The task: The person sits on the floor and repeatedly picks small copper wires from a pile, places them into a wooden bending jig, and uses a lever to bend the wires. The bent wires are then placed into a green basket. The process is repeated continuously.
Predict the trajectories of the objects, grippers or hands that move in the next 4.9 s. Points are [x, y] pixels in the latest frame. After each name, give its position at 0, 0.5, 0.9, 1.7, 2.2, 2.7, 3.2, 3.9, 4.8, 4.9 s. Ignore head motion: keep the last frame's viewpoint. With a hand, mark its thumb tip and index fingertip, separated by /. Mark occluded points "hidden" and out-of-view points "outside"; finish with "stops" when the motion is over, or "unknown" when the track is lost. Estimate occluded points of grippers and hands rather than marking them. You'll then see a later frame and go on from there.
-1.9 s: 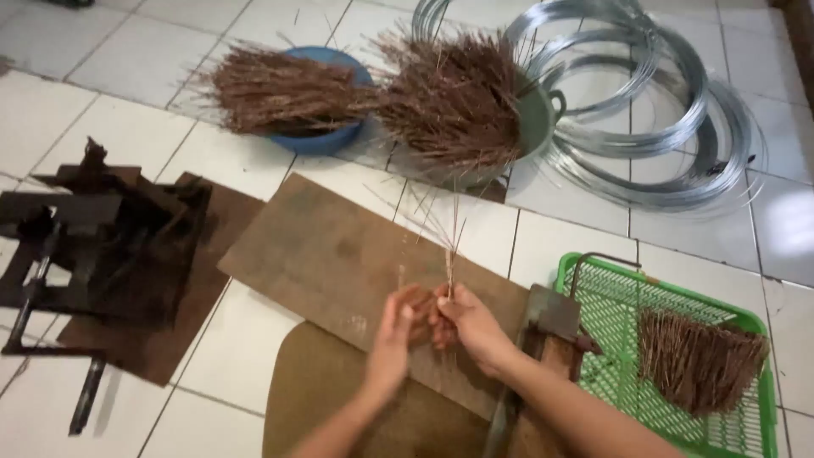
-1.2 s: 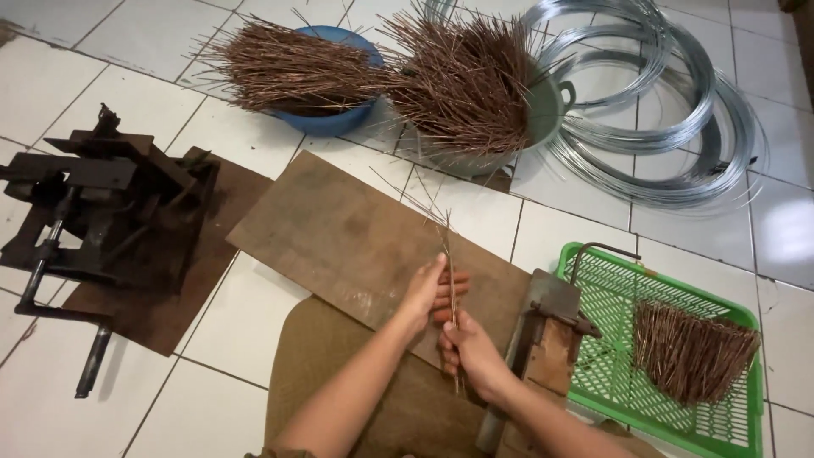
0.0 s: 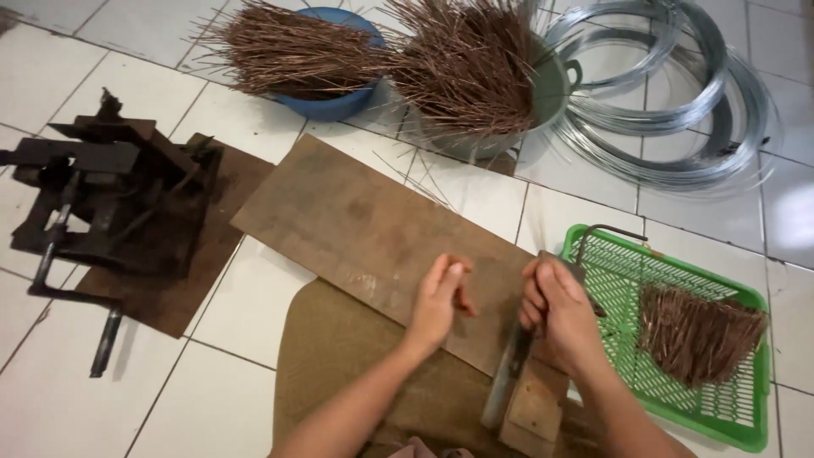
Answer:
small bunch of copper wires: [544, 280] [490, 262] [490, 251] [437, 255] [458, 266] [493, 241] [490, 236] [471, 226] stops
left hand: [457, 265]/[468, 270] [477, 265]/[478, 263] [464, 290]/[460, 275] [452, 252]/[446, 243] [471, 284]/[451, 242] [493, 293]/[492, 257] [490, 293]/[493, 261] [394, 106]/[395, 135] [466, 133]/[470, 140] [494, 147]/[495, 154]
right hand: [546, 262]/[528, 272] [503, 265]/[496, 255] [463, 253]/[473, 244] [431, 288]/[432, 280] [567, 118]/[560, 134] [530, 87]/[532, 122] [519, 108]/[520, 122] [509, 116]/[519, 124] [524, 131]/[524, 124] [538, 130]/[537, 126]

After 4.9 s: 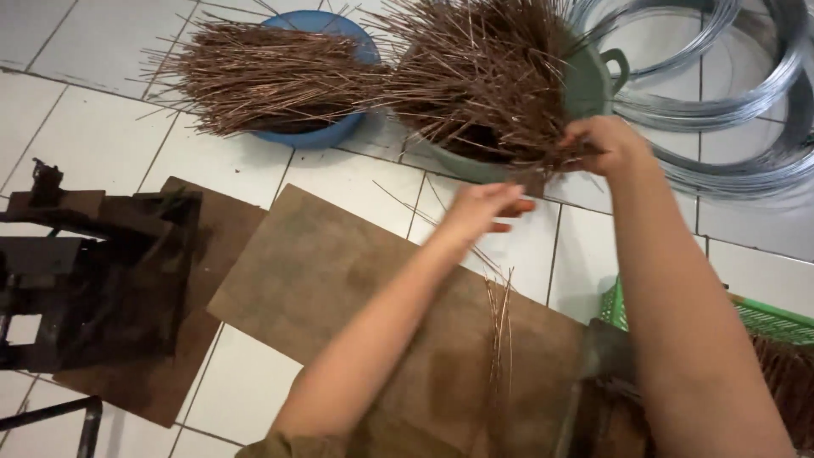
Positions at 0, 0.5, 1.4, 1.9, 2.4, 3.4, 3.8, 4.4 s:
large bundle of copper wires: [521, 131] [507, 142] [550, 155] [558, 200] [559, 217] [450, 367] [437, 382] [437, 405]
left hand: [518, 188]/[519, 188] [477, 176]/[504, 215] [456, 115]/[483, 163] [529, 169]/[538, 171] [552, 203]/[541, 190] [424, 387]/[412, 325] [419, 394]/[405, 339] [314, 360]/[320, 354]
right hand: [572, 138]/[570, 132] [523, 138]/[525, 147] [577, 159]/[569, 155] [569, 220]/[591, 183] [554, 241]/[598, 188] [459, 403]/[503, 338] [441, 418]/[488, 360] [472, 425]/[498, 408]

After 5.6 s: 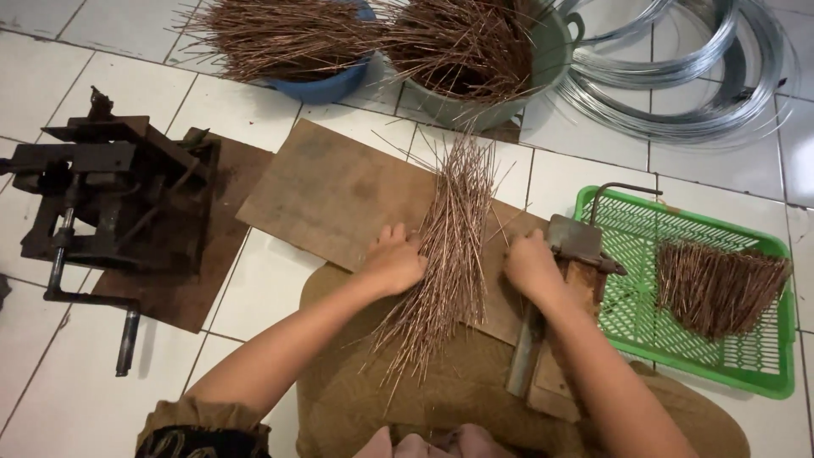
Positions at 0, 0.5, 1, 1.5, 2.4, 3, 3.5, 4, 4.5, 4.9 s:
small bunch of copper wires: hidden hidden hidden hidden hidden hidden hidden hidden [509, 264] [572, 255]
left hand: [421, 259]/[413, 241] [399, 269]/[384, 257] [333, 375]/[318, 378] [398, 254]/[400, 253] [379, 317]/[397, 280] [435, 229]/[430, 203] [430, 168]/[434, 182] [364, 288]/[356, 295] [457, 261]/[464, 231] [518, 247]/[520, 203]
right hand: [504, 255]/[512, 252] [500, 263]/[496, 245] [503, 288]/[496, 265] [465, 374]/[445, 366] outside/[450, 443] [523, 145]/[516, 140] [470, 197]/[485, 205] [476, 213]/[485, 232] [505, 240]/[490, 244] [578, 259]/[557, 255]

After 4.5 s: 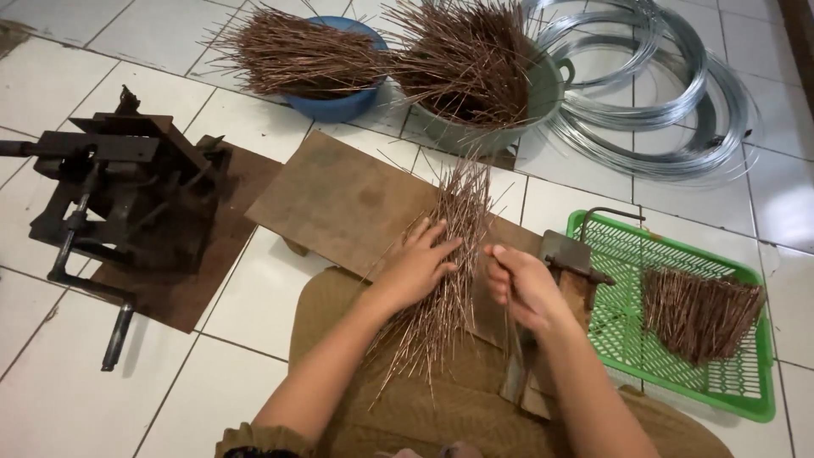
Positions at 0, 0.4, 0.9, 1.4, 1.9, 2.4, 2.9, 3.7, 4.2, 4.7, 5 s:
small bunch of copper wires: [501, 270] [559, 254] [678, 233] [577, 245] [527, 243] [501, 234] [524, 270] [533, 291] [532, 310] [522, 323] [515, 321]
left hand: [455, 262]/[461, 237] [513, 240]/[515, 206] [673, 251]/[704, 227] [598, 245]/[608, 232] [538, 246]/[539, 236] [512, 228]/[519, 210] [525, 256]/[535, 244] [534, 285]/[537, 273] [521, 304]/[524, 287] [520, 315]/[522, 292] [514, 310]/[518, 288]
right hand: [498, 247]/[485, 251] [564, 257]/[545, 254] [659, 262]/[650, 235] [560, 283]/[550, 261] [510, 273]/[503, 260] [497, 269]/[492, 263] [551, 315]/[534, 302] [562, 337]/[554, 325] [562, 361]/[557, 348] [544, 367]/[533, 360] [550, 363]/[526, 349]

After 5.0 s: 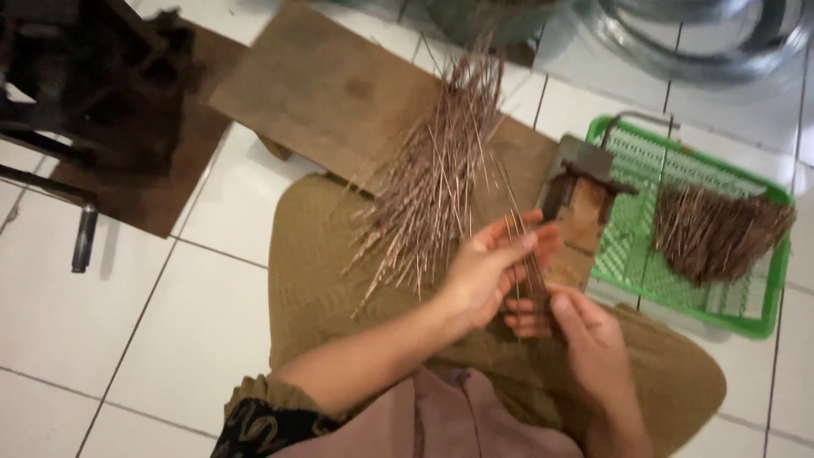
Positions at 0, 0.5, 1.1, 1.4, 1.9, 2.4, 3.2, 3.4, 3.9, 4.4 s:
small bunch of copper wires: [525, 254] [521, 231] [538, 206] [539, 202] [543, 200] [525, 166] [531, 290] [486, 296] [515, 290] [663, 206]
left hand: [527, 242]/[533, 217] [514, 195]/[521, 176] [554, 208]/[560, 180] [554, 211]/[558, 177] [540, 212]/[543, 177] [439, 173]/[451, 154] [500, 281]/[518, 292] [497, 282]/[513, 301] [556, 254]/[568, 286] [675, 214]/[711, 187]
right hand: [559, 301]/[534, 285] [581, 318]/[550, 303] [555, 310]/[551, 294] [555, 313]/[554, 295] [547, 311]/[548, 293] [530, 239]/[535, 229] [575, 257]/[567, 263] [559, 291]/[546, 277] [581, 259]/[566, 264] [588, 255]/[586, 257]

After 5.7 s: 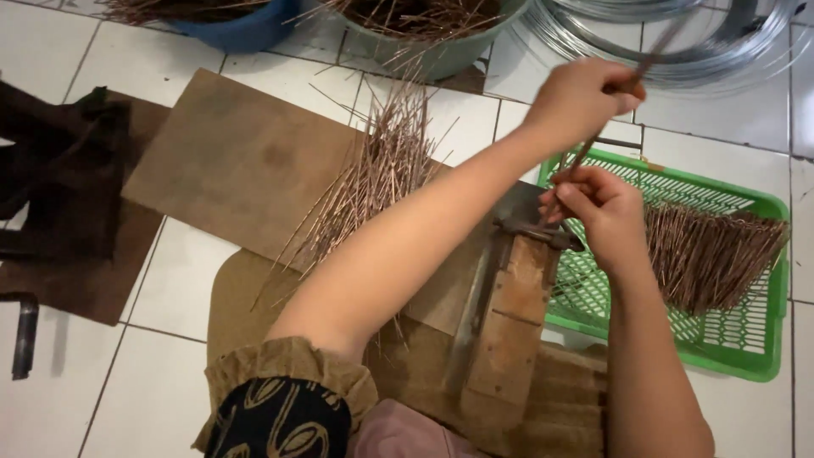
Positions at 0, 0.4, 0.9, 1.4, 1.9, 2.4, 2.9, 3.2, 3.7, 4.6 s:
small bunch of copper wires: [600, 125] [570, 132] [544, 196] [545, 213] [549, 212] [543, 216] [538, 206] [542, 201] [519, 256] [513, 304]
bent metal lever of the bending jig: [579, 139] [579, 139] [579, 139] [579, 139] [579, 139] [579, 139] [575, 142] [588, 118] [596, 191] [612, 342]
left hand: [633, 103]/[641, 95] [583, 119]/[590, 120] [557, 173]/[561, 178] [558, 199]/[553, 185] [566, 219]/[537, 182] [541, 280]/[486, 210] [528, 277]/[482, 214] [523, 276]/[478, 217] [521, 265]/[476, 214] [527, 270]/[475, 219]
right hand: [564, 192]/[556, 179] [547, 199]/[543, 191] [579, 174]/[561, 184] [562, 173]/[560, 168] [561, 179]/[559, 170] [551, 179]/[552, 167] [554, 156]/[576, 130] [589, 93]/[638, 58] unknown

